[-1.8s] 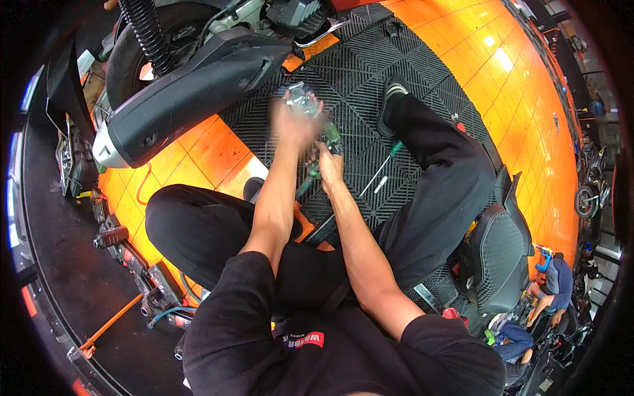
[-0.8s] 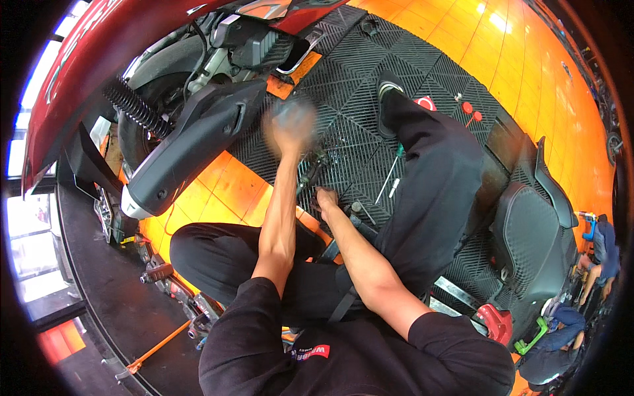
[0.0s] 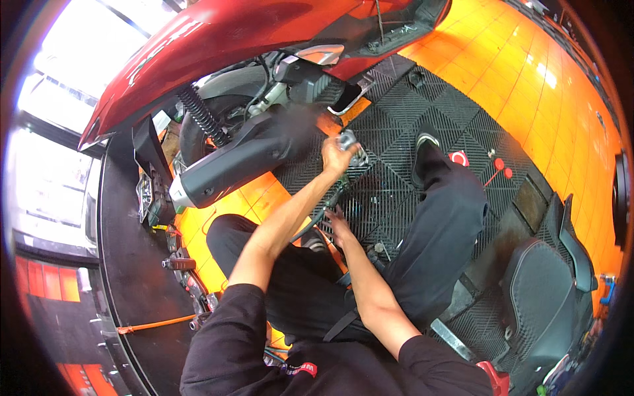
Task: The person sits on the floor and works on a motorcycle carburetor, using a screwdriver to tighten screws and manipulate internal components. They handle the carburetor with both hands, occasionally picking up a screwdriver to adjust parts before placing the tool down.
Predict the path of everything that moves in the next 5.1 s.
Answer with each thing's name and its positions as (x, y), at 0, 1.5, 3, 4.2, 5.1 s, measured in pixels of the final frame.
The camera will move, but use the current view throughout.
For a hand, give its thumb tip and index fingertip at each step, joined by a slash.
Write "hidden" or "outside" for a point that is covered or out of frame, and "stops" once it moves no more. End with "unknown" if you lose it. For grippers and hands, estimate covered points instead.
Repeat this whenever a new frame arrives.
silver metal intake manifold: (352, 147) (365, 162) outside (142, 28) (156, 48)
left hand: (356, 147)/(341, 141) (358, 175)/(362, 157) outside (146, 22)/(151, 27) (159, 50)/(148, 52)
right hand: (325, 213)/(333, 205) (327, 196)/(343, 190) outside unknown

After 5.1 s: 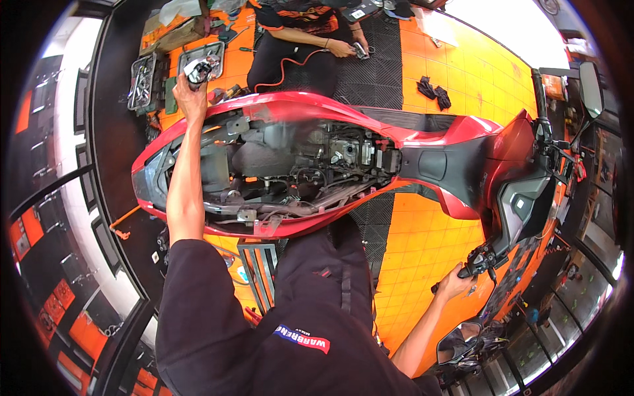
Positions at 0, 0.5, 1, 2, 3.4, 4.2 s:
silver metal intake manifold: (201, 70) (209, 79) (206, 89) (203, 93) (240, 117) (267, 158)
left hand: (205, 80)/(189, 73) (214, 86)/(197, 77) (212, 91)/(196, 85) (212, 94)/(193, 85) (247, 144)/(238, 136) (275, 187)/(270, 188)
right hand: (463, 263)/(474, 268) (462, 265)/(467, 270) (464, 275)/(468, 283) (462, 281)/(461, 289) (457, 247)/(459, 251) (460, 246)/(463, 248)

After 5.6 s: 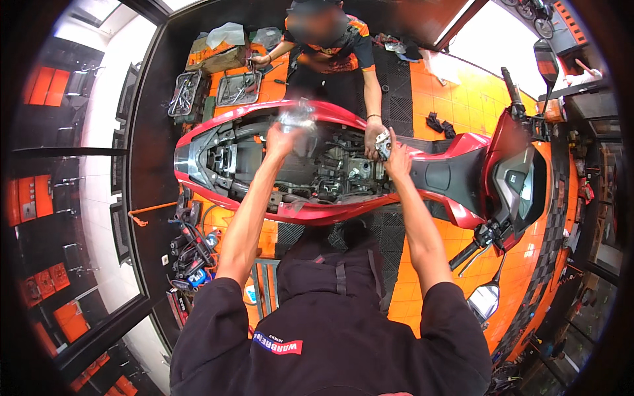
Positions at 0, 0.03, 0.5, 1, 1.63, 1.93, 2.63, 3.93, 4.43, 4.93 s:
silver metal intake manifold: (296, 121) (296, 121) (299, 132) (305, 99) (390, 94) (390, 94) hidden hidden hidden hidden
silver carburetor (throttle body): (383, 146) (383, 146) (387, 171) (408, 241) (409, 258) (400, 260) (385, 249) (333, 249) (331, 251) (342, 245)
left hand: (304, 130)/(295, 129) (303, 130)/(294, 128) (301, 141)/(295, 141) (313, 106)/(311, 111) (290, 169)/(291, 174) (239, 264)/(234, 258) (312, 298)/(307, 296) (333, 230)/(347, 243) (328, 235)/(336, 244) (337, 231)/(347, 238)
right hand: (385, 160)/(392, 129) (386, 158)/(392, 128) (380, 185)/(395, 162) (392, 249)/(420, 239) (392, 265)/(420, 255) (386, 270)/(410, 251) (379, 264)/(393, 241) (346, 302)/(346, 302) (379, 254)/(382, 255) (389, 204)/(391, 200)

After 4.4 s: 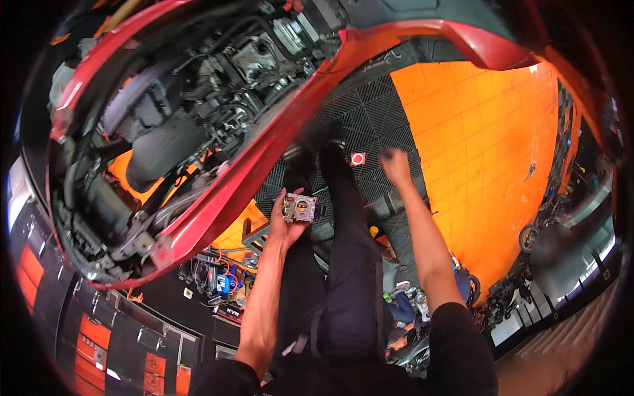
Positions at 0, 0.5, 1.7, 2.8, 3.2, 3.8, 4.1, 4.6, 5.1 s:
silver carburetor (throttle body): (300, 208) (313, 185) (293, 274) outside outside outside outside outside outside
left hand: (280, 190)/(303, 188) (292, 170)/(317, 166) (242, 250)/(302, 245) outside outside outside outside outside outside
right hand: (380, 156)/(384, 154) (352, 74)/(352, 67) (407, 279)/(401, 267) outside outside outside outside outside outside

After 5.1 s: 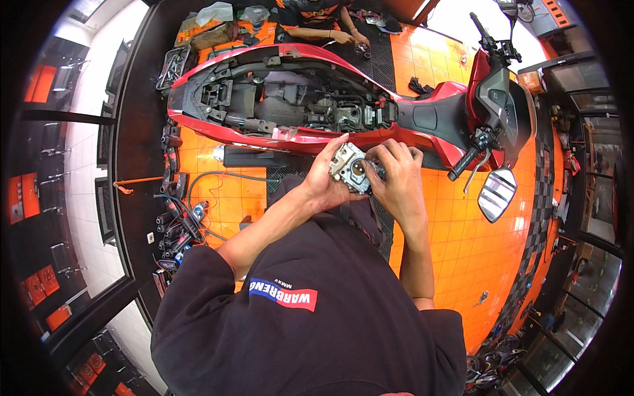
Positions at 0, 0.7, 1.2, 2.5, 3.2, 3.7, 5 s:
silver carburetor (throttle body): (354, 168) (365, 188) (367, 183) (365, 185) (361, 172) (349, 182) (328, 208)
left hand: (341, 136)/(367, 151) (350, 139)/(389, 165) (357, 146)/(384, 163) (355, 146)/(380, 166) (340, 144)/(371, 167) (351, 167)/(360, 169) (333, 208)/(330, 205)
right hand: (367, 164)/(372, 156) (395, 184)/(400, 168) (363, 193)/(374, 163) (380, 191)/(378, 170) (364, 196)/(375, 162) (359, 196)/(355, 184) (364, 157)/(371, 157)

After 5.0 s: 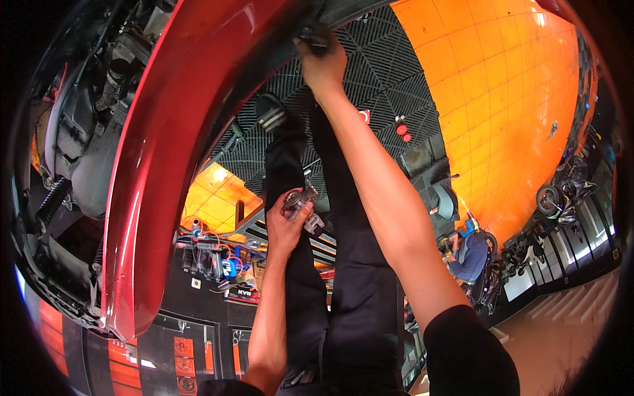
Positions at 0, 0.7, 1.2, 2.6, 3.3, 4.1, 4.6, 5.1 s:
silver carburetor (throttle body): (302, 208) (283, 192) (276, 179) (269, 176) (268, 176) (265, 174) (260, 171) (254, 170)
black plastic sensor module: (315, 40) (321, 98) (299, 176) (287, 183) (284, 183) (280, 181) stops
left hand: (309, 204)/(302, 192) (280, 179)/(278, 169) (266, 161)/(276, 155) (250, 161)/(260, 147) (249, 161)/(261, 146) (247, 159)/(259, 145) (258, 171)/(259, 146) (273, 184)/(259, 151)
right hand: (295, 42)/(312, 27) (336, 90)/(324, 68) (297, 189)/(297, 159) (299, 186)/(303, 182) (293, 185)/(302, 182) (289, 188)/(299, 183) (283, 193)/(297, 159) (279, 192)/(292, 163)

